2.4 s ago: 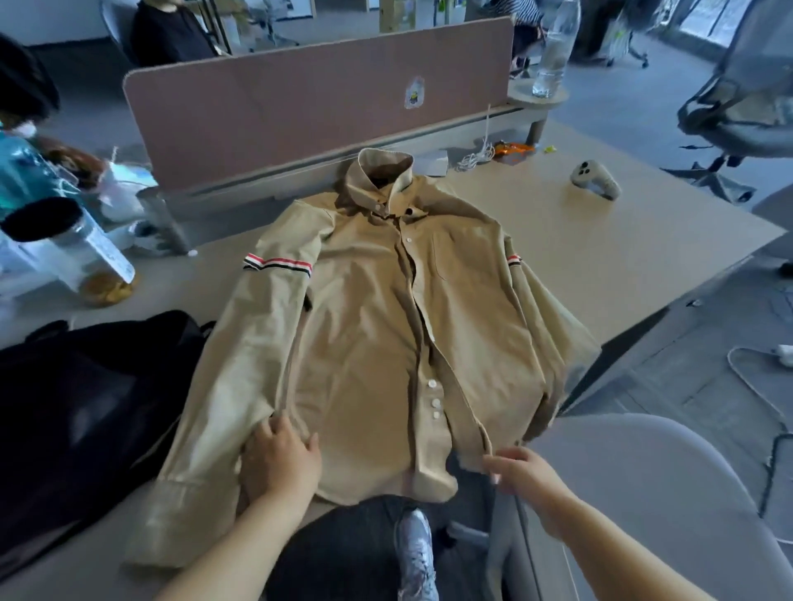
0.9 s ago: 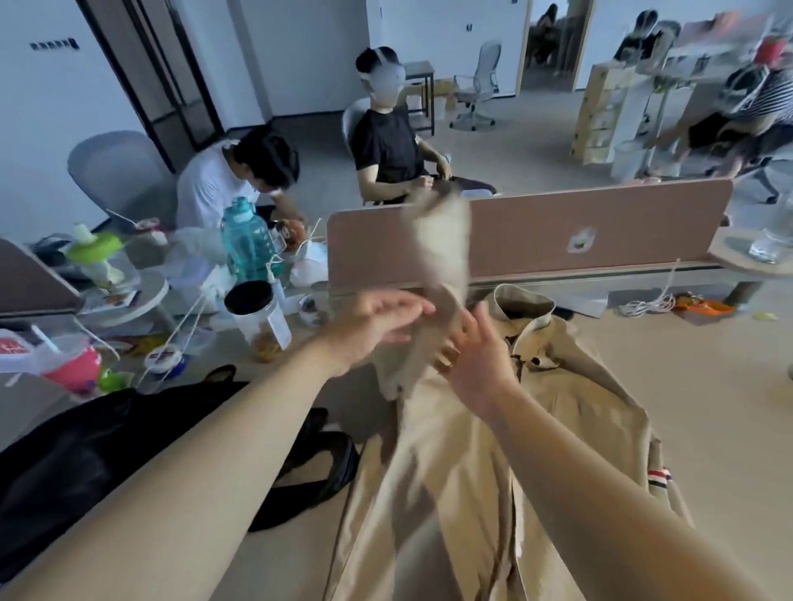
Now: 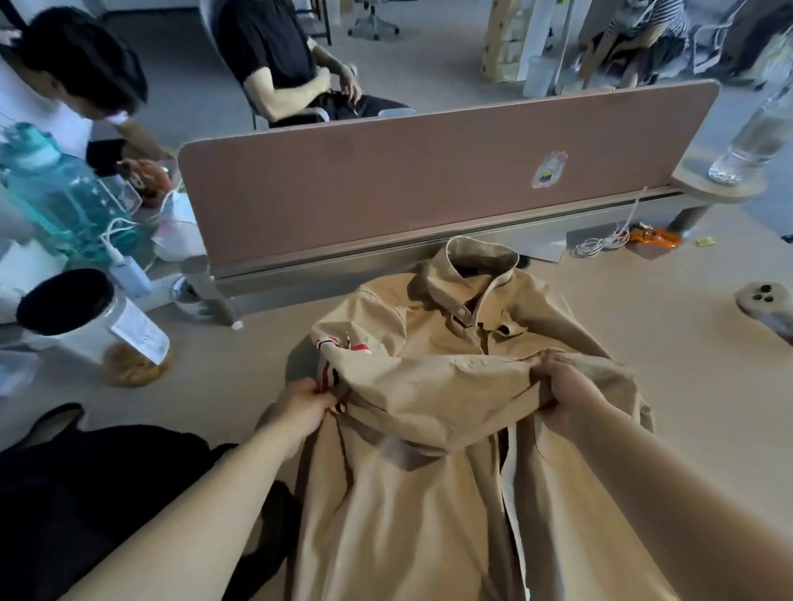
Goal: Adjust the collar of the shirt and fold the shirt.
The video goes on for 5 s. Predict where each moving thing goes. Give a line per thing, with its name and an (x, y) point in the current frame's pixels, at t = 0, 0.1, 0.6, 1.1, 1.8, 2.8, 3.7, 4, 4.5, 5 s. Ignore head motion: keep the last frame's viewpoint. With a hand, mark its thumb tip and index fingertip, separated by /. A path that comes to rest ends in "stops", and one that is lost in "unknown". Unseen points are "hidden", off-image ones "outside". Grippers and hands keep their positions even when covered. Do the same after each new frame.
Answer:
tan button-up shirt: (452, 440) (450, 436) (440, 428) (438, 421) (449, 470) (452, 432) (481, 461) (512, 460) (462, 444) (454, 442)
left hand: (343, 389)/(333, 404) (315, 376)/(315, 398) (291, 365)/(288, 317) (293, 336)/(298, 380) (344, 507)/(346, 531) (382, 382)/(369, 346) (612, 488)/(609, 439) (674, 451)/(659, 444) (354, 323)/(400, 349) (510, 364)/(459, 330)
right hand: (530, 360)/(527, 360) (541, 335)/(536, 330) (510, 367)/(509, 367) (503, 366)/(496, 377) (501, 388)/(495, 390) (518, 381)/(515, 389) (755, 585)/outside outside/(791, 440) (388, 349)/(381, 343) (575, 469)/(596, 460)

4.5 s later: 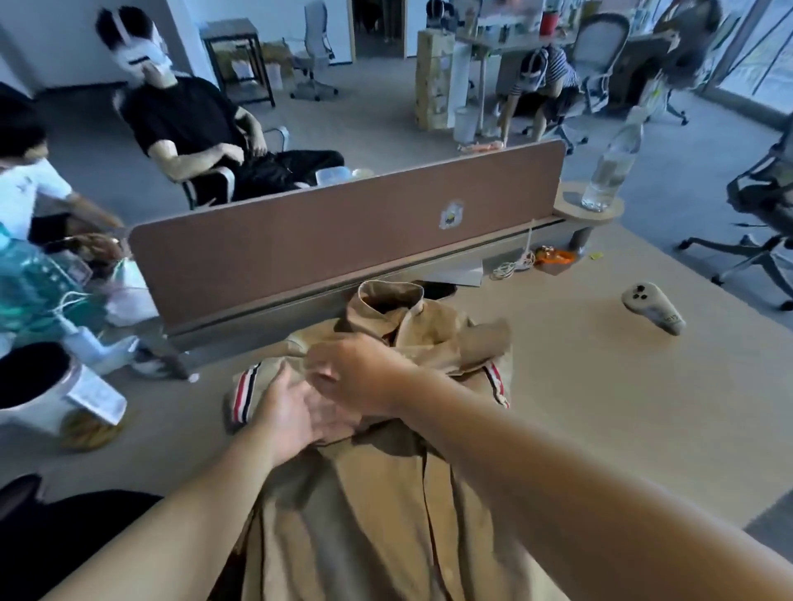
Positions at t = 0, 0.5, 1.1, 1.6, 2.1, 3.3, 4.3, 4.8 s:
tan button-up shirt: (390, 446) (393, 450) (404, 442) (400, 440) (407, 438) (415, 438) (450, 574) outside
left hand: (294, 358)/(338, 375) (428, 375)/(388, 354) (293, 356)/(304, 346) (296, 393)/(300, 383) (281, 400)/(283, 400) (344, 421)/(333, 396) outside outside
right hand: (314, 373)/(311, 370) (494, 456)/(511, 447) (540, 488)/(537, 494) (503, 373)/(502, 387) (474, 383)/(494, 347) (449, 382)/(455, 352) outside outside

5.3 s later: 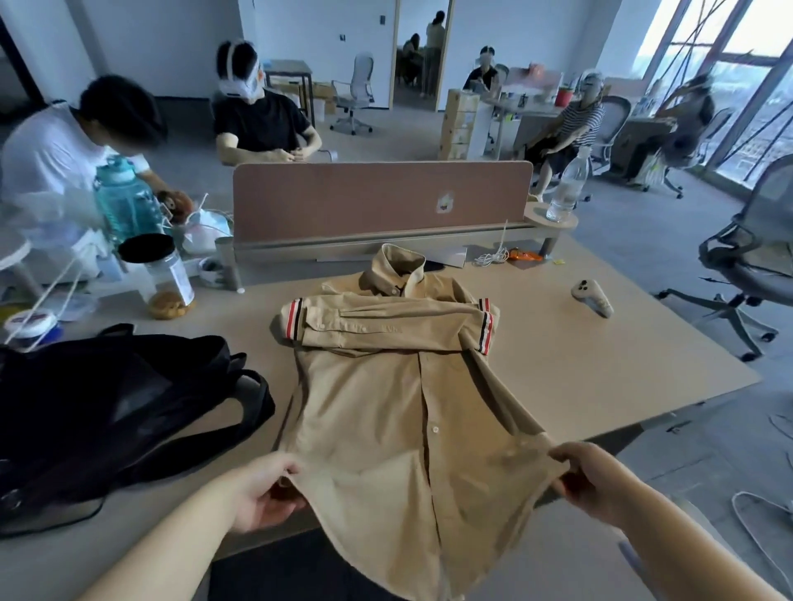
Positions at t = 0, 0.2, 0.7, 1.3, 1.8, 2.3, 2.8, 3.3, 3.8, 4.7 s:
tan button-up shirt: (403, 397) (402, 363) (401, 362) (400, 360) (402, 309) (407, 323) (407, 320) (395, 307) (343, 305) (343, 320)
left hand: (304, 471)/(309, 484) (281, 376)/(289, 365) (323, 413)/(286, 426) (311, 424)/(308, 432) (354, 292)/(343, 288) (335, 329)/(318, 310) (337, 324)/(324, 296) (393, 329)/(387, 326) (304, 280)/(305, 315) (325, 319)/(325, 307)
right hand: (547, 452)/(547, 456) (533, 357)/(531, 365) (498, 416)/(514, 429) (513, 420)/(507, 425) (445, 309)/(452, 310) (473, 342)/(507, 335) (475, 331)/(478, 332) (442, 280)/(444, 274) (309, 330)/(305, 324) (370, 292)/(375, 287)

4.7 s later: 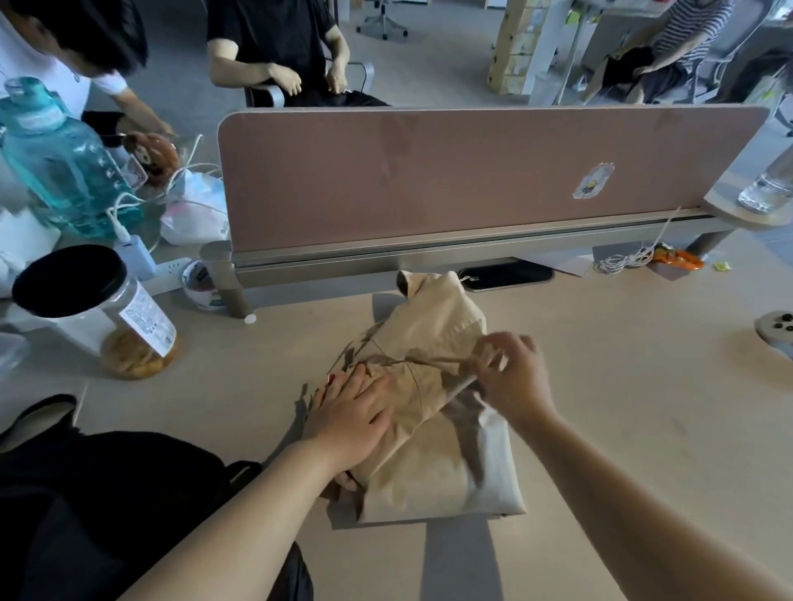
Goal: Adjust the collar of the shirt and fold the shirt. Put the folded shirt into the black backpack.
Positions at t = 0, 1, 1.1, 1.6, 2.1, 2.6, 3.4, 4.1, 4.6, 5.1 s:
tan button-up shirt: (421, 403) (432, 408) (424, 403) (433, 350) (435, 365) (440, 367) (442, 372) (459, 420) (432, 429) outside
left hand: (390, 400)/(386, 367) (352, 405)/(405, 382) (352, 423)/(407, 406) (371, 311)/(387, 331) (396, 335)/(375, 314) (427, 340)/(429, 321) (427, 339)/(431, 321) (424, 385)/(401, 405) (368, 377)/(370, 390) outside/(59, 578)
right hand: (469, 358)/(476, 345) (525, 477)/(479, 411) (497, 461)/(461, 422) (498, 328)/(486, 346) (503, 364)/(507, 381) (466, 348)/(474, 319) (466, 348)/(486, 321) (524, 417)/(488, 418) (552, 464)/(481, 443) outside/(229, 564)

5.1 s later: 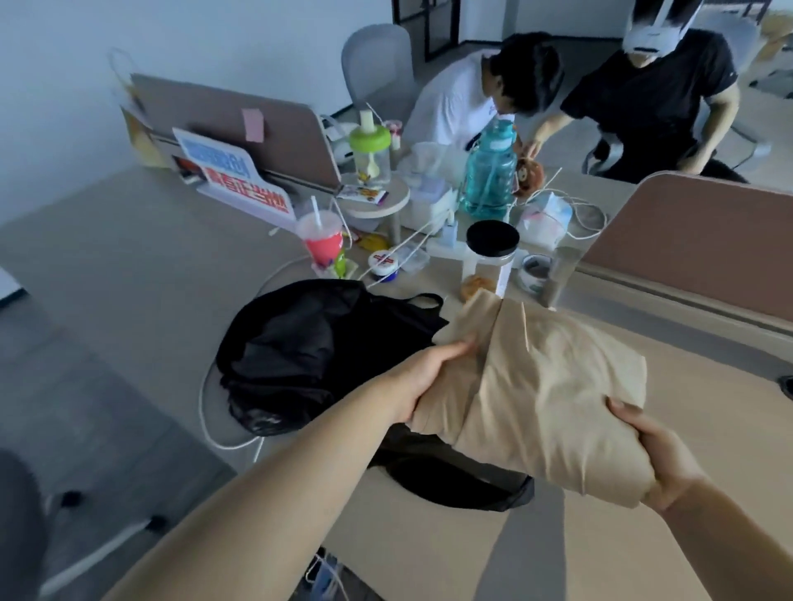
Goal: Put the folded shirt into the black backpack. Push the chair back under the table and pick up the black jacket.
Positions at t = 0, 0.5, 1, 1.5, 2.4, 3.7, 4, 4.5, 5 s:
tan button-up shirt: (533, 394) (386, 347) (397, 364) (357, 357) (370, 353) (376, 367) stops
black backpack: (347, 372) (347, 372) (343, 378) (319, 367) (324, 357) (323, 462) stops
left hand: (479, 338)/(482, 364) (334, 307)/(334, 329) (301, 320)/(292, 329) (305, 293)/(296, 296) (285, 295)/(291, 291) outside unknown
right hand: (614, 417)/(567, 410) (420, 346)/(419, 351) (430, 364)/(439, 356) (365, 362)/(377, 343) (389, 345)/(404, 356) outside unknown

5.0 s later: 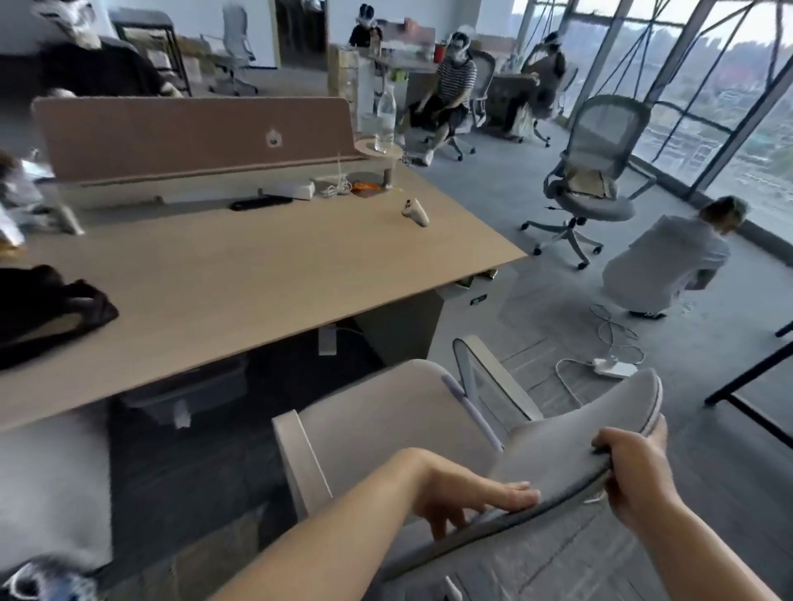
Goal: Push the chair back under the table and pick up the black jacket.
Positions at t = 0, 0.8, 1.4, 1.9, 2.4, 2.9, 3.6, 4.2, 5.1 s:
gray office chair: (458, 471) (333, 458) (280, 404) (271, 375) (260, 364) hidden hidden hidden hidden
left hand: (532, 481)/(521, 477) (327, 408)/(323, 447) (187, 319)/(164, 362) (166, 292)/(159, 327) (26, 319)/(9, 310) unknown
right hand: (595, 450)/(626, 406) (401, 379)/(420, 344) (285, 293)/(295, 321) (271, 273)/(278, 297) (235, 266)/(245, 277) outside unknown

